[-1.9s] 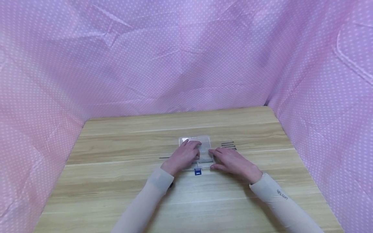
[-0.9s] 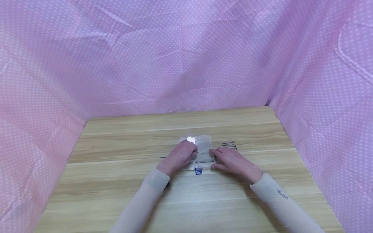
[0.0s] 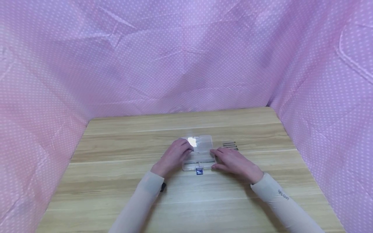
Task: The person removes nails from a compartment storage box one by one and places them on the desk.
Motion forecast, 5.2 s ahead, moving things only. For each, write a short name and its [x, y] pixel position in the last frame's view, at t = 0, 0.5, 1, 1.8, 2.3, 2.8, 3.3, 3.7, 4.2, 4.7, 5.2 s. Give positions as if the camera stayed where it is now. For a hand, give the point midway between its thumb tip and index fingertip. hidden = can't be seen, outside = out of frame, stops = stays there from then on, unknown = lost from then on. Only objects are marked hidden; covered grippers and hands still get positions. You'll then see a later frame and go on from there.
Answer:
dark metal nail: [194, 152] [188, 151] [179, 151] [171, 153] [169, 155] stops
left hand: [191, 153] [185, 152] [177, 152] [167, 155] [165, 156] [166, 155] [165, 155] [167, 155] [179, 156] [186, 163] [190, 167]

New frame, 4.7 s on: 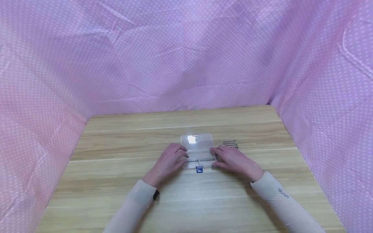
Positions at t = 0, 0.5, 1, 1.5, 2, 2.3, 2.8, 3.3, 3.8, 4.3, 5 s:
left hand: [186, 161] [189, 165] [190, 166] [191, 166] [190, 167] [191, 167] [196, 165] [195, 164] [195, 162] [194, 160] [193, 159]

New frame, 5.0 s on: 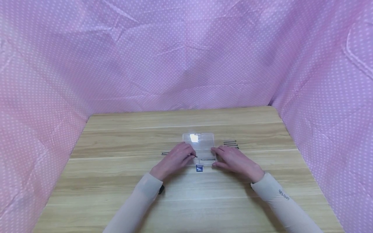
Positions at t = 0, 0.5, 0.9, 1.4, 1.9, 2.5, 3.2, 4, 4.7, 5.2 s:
dark metal nail: [194, 156] [188, 153] [182, 151] [173, 151] [168, 154] [166, 157] [169, 159] [169, 160] stops
left hand: [193, 159] [188, 156] [182, 154] [174, 154] [168, 157] [165, 160] [168, 161] [167, 162] [169, 161] [180, 161]

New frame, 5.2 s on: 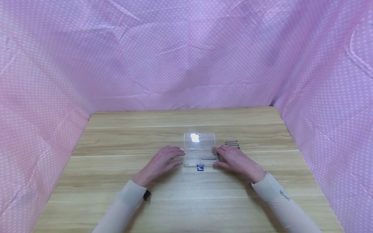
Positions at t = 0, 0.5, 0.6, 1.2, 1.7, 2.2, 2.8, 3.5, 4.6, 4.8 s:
left hand: [181, 160] [196, 162] [199, 162] [207, 161] [210, 161] [212, 161] [212, 162] [210, 162] [214, 163] [214, 163]

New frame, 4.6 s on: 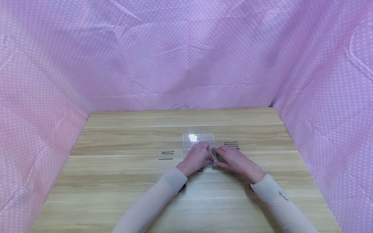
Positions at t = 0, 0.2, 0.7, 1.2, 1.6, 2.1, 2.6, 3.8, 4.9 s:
dark metal nail: [212, 160] [212, 160] [213, 159] [212, 156] [210, 153] [200, 153] [182, 153] [163, 159] [164, 162]
left hand: [213, 164] [213, 164] [214, 163] [213, 159] [211, 156] [202, 156] [185, 157] [165, 163] [166, 165]

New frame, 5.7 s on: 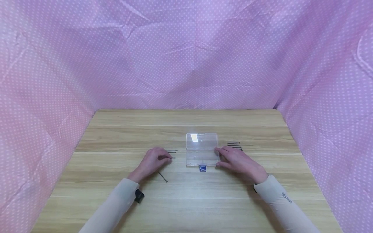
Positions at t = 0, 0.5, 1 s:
left hand: [169, 161] [169, 157] [170, 153]

